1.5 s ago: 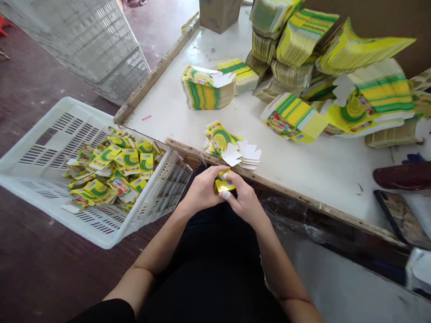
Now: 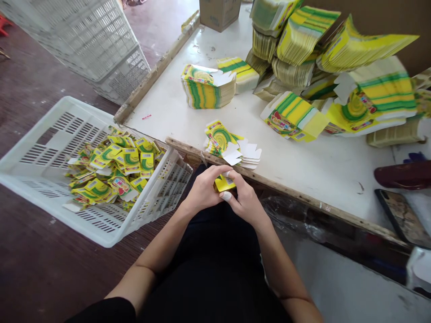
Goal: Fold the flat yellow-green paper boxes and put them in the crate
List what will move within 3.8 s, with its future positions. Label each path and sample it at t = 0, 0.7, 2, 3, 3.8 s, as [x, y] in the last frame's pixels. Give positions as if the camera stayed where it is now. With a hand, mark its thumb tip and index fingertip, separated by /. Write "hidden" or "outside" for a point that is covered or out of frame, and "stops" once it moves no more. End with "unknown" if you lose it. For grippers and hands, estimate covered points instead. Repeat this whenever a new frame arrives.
right hand: [220, 191]/[221, 176] [221, 190]/[218, 185] stops

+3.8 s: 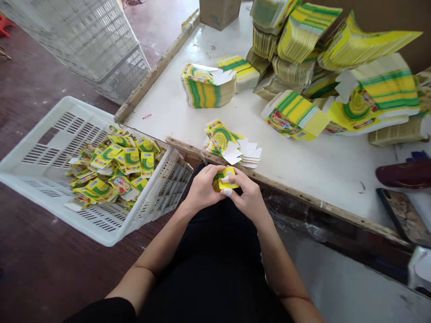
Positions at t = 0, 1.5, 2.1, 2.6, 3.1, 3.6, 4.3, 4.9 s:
left hand: [225, 188]/[226, 172] [229, 188]/[229, 168] [217, 175]/[207, 160] [218, 176]/[216, 163] [224, 187]/[223, 166] [222, 185]/[221, 168] [231, 182]/[225, 165] [224, 183]/[221, 165]
right hand: [223, 187]/[221, 182] [223, 189]/[222, 182] [228, 184]/[230, 177] [225, 184]/[229, 177] [226, 186]/[229, 179] [225, 185]/[227, 181] [229, 187]/[231, 163] [226, 186]/[224, 180]

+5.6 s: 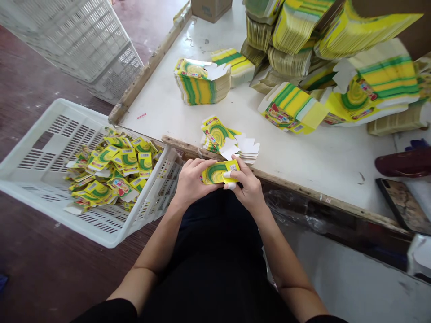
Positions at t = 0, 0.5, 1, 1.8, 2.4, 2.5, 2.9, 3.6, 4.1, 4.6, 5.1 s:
yellow-green paper box: [219, 172] [220, 172] [221, 173] [133, 162] [138, 159] stops
yellow-green paper box: [219, 136] [219, 136] [219, 136] [222, 137] [219, 137] [219, 136] [218, 137] [178, 169] [200, 173] [214, 179] [214, 183]
left hand: [221, 181]/[217, 163] [224, 180]/[218, 163] [227, 186]/[220, 167] [151, 172]/[130, 156] [205, 166]/[202, 154] [206, 170]/[204, 159] [210, 176]/[209, 168] [152, 167]/[185, 149] [176, 171]/[188, 155] [216, 190]/[211, 165] [217, 190]/[215, 173]
right hand: [224, 184]/[223, 177] [224, 185]/[224, 169] [231, 178]/[235, 153] [233, 158]/[232, 146] [226, 149]/[221, 144] [227, 149]/[221, 144] [227, 151]/[221, 141] [192, 193]/[194, 178] [221, 172]/[215, 177] [217, 174]/[214, 156] [214, 179]/[207, 158]

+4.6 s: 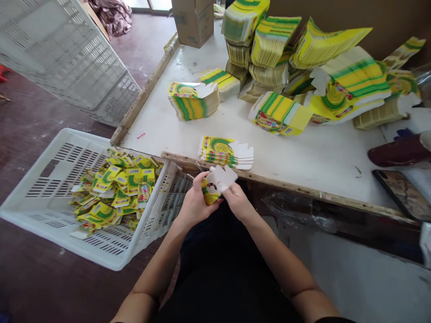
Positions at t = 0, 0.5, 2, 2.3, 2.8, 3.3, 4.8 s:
yellow-green paper box: [213, 188] [214, 192] [169, 172] hidden hidden hidden hidden
yellow-green paper box: hidden hidden [223, 147] [221, 147] [188, 180] [195, 187] [218, 192]
left hand: [217, 199]/[209, 175] [217, 198]/[213, 181] [177, 180]/[156, 167] [170, 181]/[157, 172] [180, 173]/[196, 163] [184, 195]/[195, 169] [224, 202]/[216, 179]
right hand: [215, 183]/[211, 166] [212, 188]/[205, 169] [215, 175]/[215, 153] [232, 155]/[227, 147] [204, 196]/[209, 190] [203, 193]/[212, 188] [221, 185]/[220, 163]

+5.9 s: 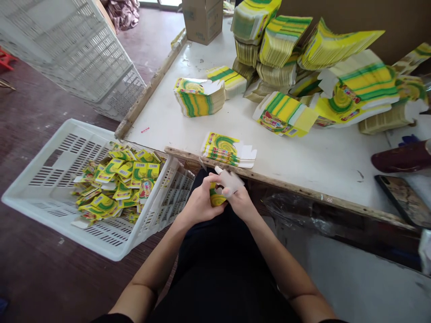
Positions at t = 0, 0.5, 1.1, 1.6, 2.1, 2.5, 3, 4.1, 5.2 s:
yellow-green paper box: [218, 192] [212, 188] [210, 185] hidden hidden hidden hidden hidden hidden
yellow-green paper box: hidden hidden [226, 145] [225, 144] [192, 178] [196, 179] [191, 179] [213, 182] [212, 191]
left hand: [222, 202]/[220, 181] [214, 195]/[211, 180] [212, 195]/[210, 178] [153, 180]/[138, 171] [201, 176]/[207, 164] [194, 174]/[202, 165] [167, 181]/[195, 172] [199, 203]/[190, 161] [220, 196]/[209, 176]
right hand: [217, 189]/[210, 171] [215, 193]/[209, 171] [213, 194]/[204, 180] [235, 157]/[229, 151] [217, 180]/[218, 180] [207, 189]/[211, 185] [199, 205]/[199, 187] [227, 189]/[218, 196] [215, 194]/[202, 183]

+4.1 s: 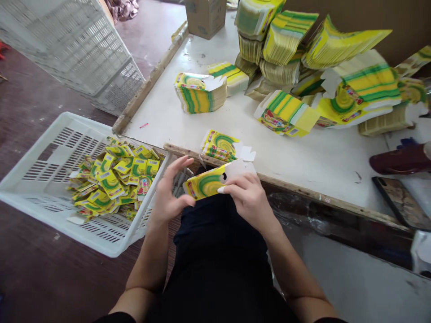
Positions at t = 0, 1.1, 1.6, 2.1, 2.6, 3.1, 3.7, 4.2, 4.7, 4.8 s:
yellow-green paper box: [214, 180] [213, 189] [216, 187] [192, 175] hidden hidden hidden hidden hidden hidden
yellow-green paper box: hidden hidden hidden [227, 144] [221, 146] [192, 176] [205, 175] [218, 182] [218, 186] [219, 187]
left hand: [200, 202]/[192, 159] [220, 195]/[210, 174] [215, 198]/[215, 180] [193, 184]/[184, 169] [186, 176]/[180, 165] [180, 169]/[194, 166] [201, 174]/[202, 172] [219, 199]/[211, 170] [227, 197]/[216, 174] [228, 198]/[217, 174]
right hand: [228, 188]/[219, 195] [215, 192]/[203, 181] [222, 193]/[214, 190] [217, 177]/[218, 156] [232, 158]/[230, 151] [204, 193]/[209, 190] [208, 190]/[213, 186] [221, 188]/[210, 189] [218, 182]/[208, 166] [219, 181]/[208, 166]

